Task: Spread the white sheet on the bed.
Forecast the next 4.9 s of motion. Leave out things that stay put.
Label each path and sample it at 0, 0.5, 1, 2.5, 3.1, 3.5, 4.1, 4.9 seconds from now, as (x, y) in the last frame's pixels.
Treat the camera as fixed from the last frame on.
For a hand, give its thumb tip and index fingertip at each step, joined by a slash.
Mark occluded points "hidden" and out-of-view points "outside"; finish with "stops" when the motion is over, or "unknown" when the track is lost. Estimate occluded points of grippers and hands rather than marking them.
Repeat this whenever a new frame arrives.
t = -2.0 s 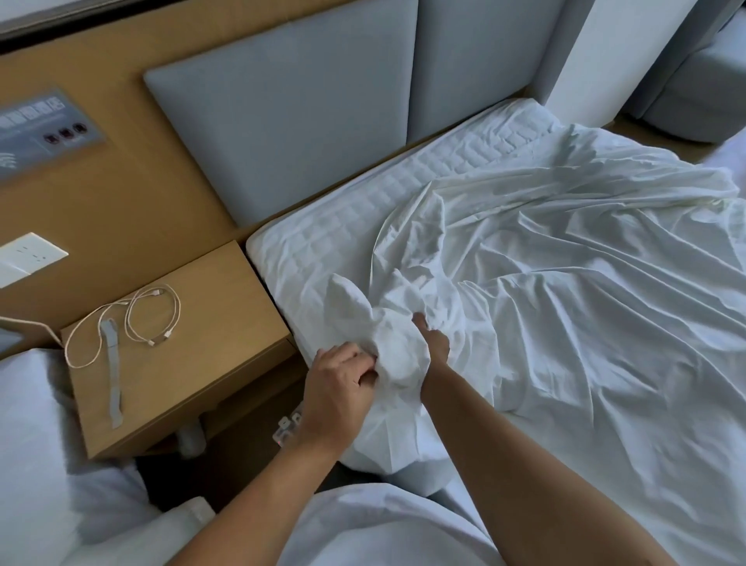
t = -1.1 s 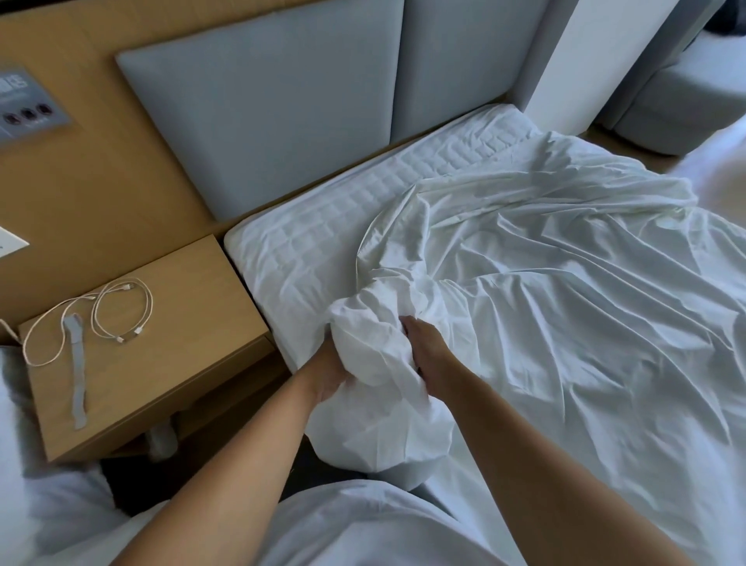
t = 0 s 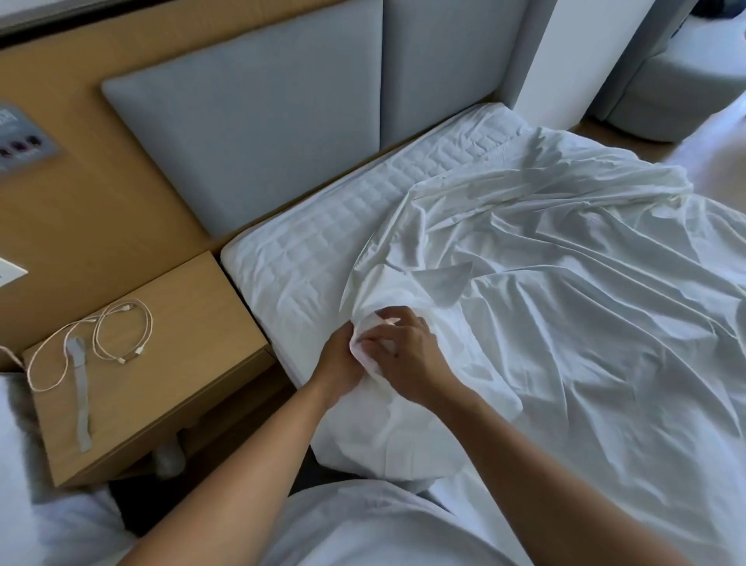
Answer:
white sheet: (548, 315) (551, 313) (550, 310) (535, 340) (530, 345) (557, 363) (592, 361) (566, 336)
left hand: (373, 335)/(383, 331) (367, 348)/(375, 334) (373, 342)/(379, 344) (393, 370)/(391, 366) (372, 387)/(371, 371) (369, 367)/(370, 346) (381, 379)/(376, 375) (381, 422)/(380, 412)
right hand: (362, 343)/(358, 332) (351, 322)/(360, 340) (399, 320)/(394, 331) (432, 326)/(413, 345) (422, 343)/(402, 367) (411, 330)/(391, 353) (411, 366)/(417, 327) (395, 333)/(380, 332)

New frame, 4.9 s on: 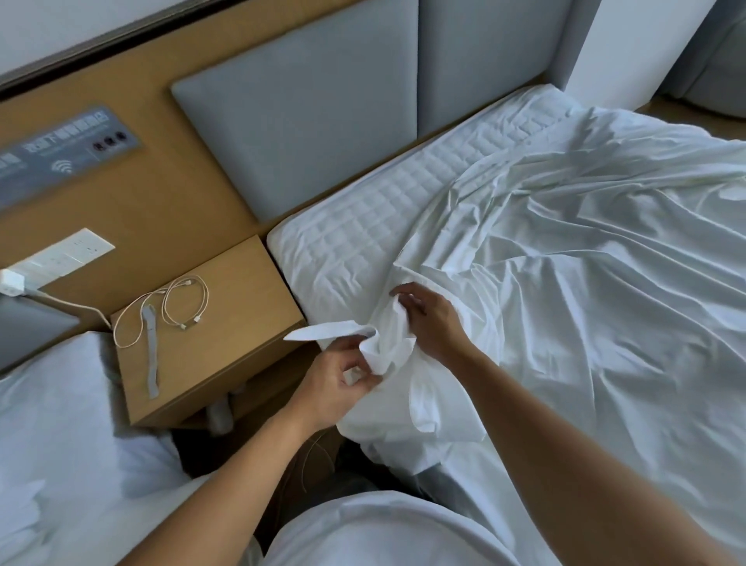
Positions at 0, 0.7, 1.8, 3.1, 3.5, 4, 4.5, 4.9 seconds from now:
white sheet: (571, 303) (557, 316) (496, 280) (468, 347) (438, 340) (443, 297) (428, 296) (420, 300)
left hand: (385, 375)/(385, 365) (364, 308)/(373, 301) (322, 285)/(316, 284) (344, 320)/(341, 318) (330, 320)/(328, 320) (351, 302)/(345, 291) (362, 343)/(368, 342) (334, 318)/(327, 318)
right hand: (406, 299)/(392, 297) (379, 275)/(442, 280) (359, 300)/(389, 317) (427, 411)/(451, 417) (335, 359)/(355, 334) (375, 331)/(380, 322) (392, 336)/(386, 336) (341, 293)/(336, 284)

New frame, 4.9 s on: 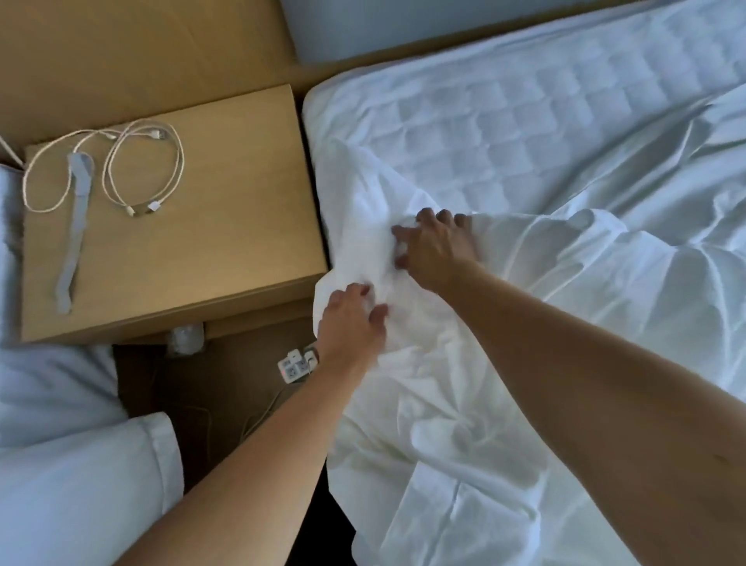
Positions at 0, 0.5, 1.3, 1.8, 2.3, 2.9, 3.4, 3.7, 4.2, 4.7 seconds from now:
white sheet: (559, 338) (534, 348) (543, 320) (531, 322) (554, 328) (564, 327) (528, 343) (538, 323) (520, 318) (546, 327)
left hand: (381, 303)/(367, 292) (416, 346)/(411, 357) (350, 341)/(356, 330) (377, 431)/(387, 435) (385, 293)/(387, 280) (370, 277)/(379, 269) (345, 263)/(361, 265) (349, 312)/(353, 308) (367, 355)/(376, 349) (351, 291)/(348, 294)
right hand: (406, 258)/(402, 234) (427, 240)/(414, 226) (473, 340)/(459, 347) (407, 288)/(407, 286) (433, 305)/(426, 300) (446, 308)/(429, 305) (404, 231)/(418, 209) (390, 269)/(399, 258) (399, 252)/(408, 249) (450, 313)/(439, 315)

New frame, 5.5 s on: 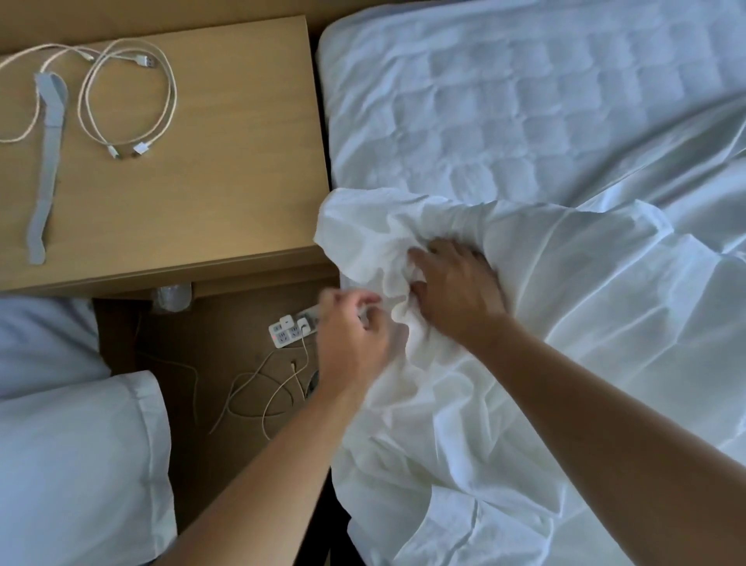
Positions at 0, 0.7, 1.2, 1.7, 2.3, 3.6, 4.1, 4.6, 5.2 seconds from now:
white sheet: (565, 327) (562, 364) (560, 346) (568, 342) (584, 341) (674, 384) (675, 388) (666, 386) (665, 377)
left hand: (374, 310)/(379, 301) (429, 274)/(429, 274) (439, 310)/(449, 310) (397, 238)/(366, 236) (474, 290)/(450, 281) (444, 297)/(447, 295) (501, 280)/(496, 268) (454, 236)/(460, 238) (456, 211)/(447, 214)
right hand: (416, 285)/(417, 253) (450, 241)/(444, 237) (441, 222)/(477, 228) (484, 219)/(490, 224) (592, 249)/(598, 245) (548, 278)/(535, 268) (498, 291)/(502, 273) (507, 294)/(507, 305) (432, 322)/(479, 285)

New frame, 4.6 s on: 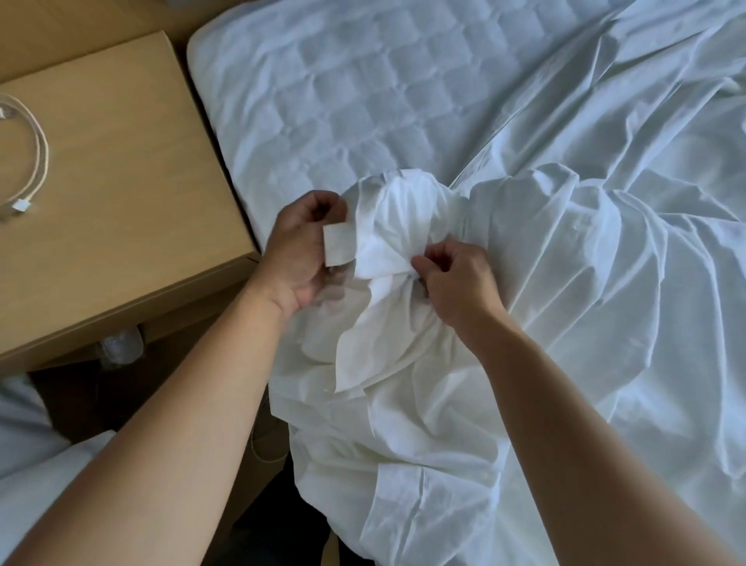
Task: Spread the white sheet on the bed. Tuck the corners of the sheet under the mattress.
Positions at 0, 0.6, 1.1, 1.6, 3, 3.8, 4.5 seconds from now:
white sheet: (559, 303) (566, 296) (558, 338) (567, 412) (578, 508) outside outside
left hand: (346, 215)/(347, 216) (351, 191)/(343, 196) (319, 196)/(302, 202) (276, 158)/(275, 157) (341, 304)/(351, 290) outside (471, 510)/(483, 514)
right hand: (415, 258)/(416, 268) (355, 302)/(392, 256) (421, 384)/(524, 367) outside outside outside outside

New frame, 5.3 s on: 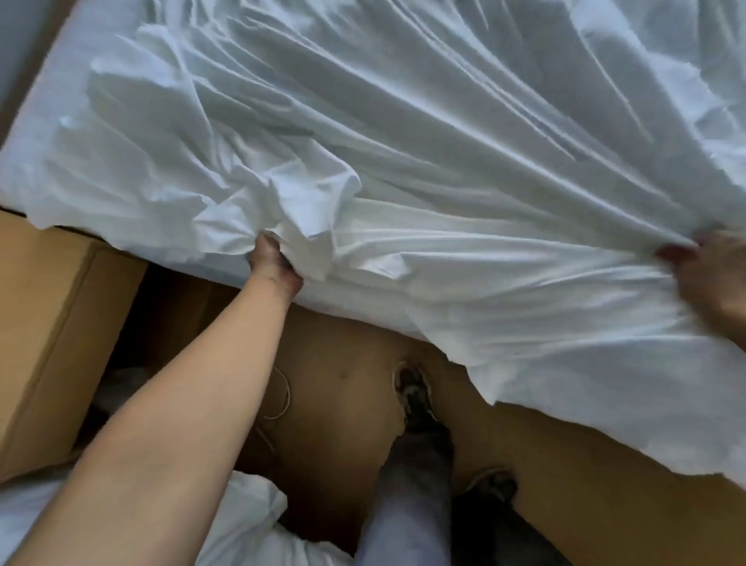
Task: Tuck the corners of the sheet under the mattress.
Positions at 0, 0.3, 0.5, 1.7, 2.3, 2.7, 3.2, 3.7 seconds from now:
white sheet: (431, 187) (408, 170) (383, 176) (474, 168) (641, 140) (665, 104) (721, 98) (725, 117)
left hand: (283, 232)/(291, 222) (292, 204)/(319, 219) (290, 195)/(315, 209) (405, 223)/(444, 234) (575, 241)/(553, 239) (626, 249)/(657, 269) (698, 230)/(707, 237) outside/(724, 352)
right hand: (667, 245)/(697, 268) (397, 315)/(430, 291) (444, 309)/(442, 311) (654, 379)/(653, 363) outside outside outside outside

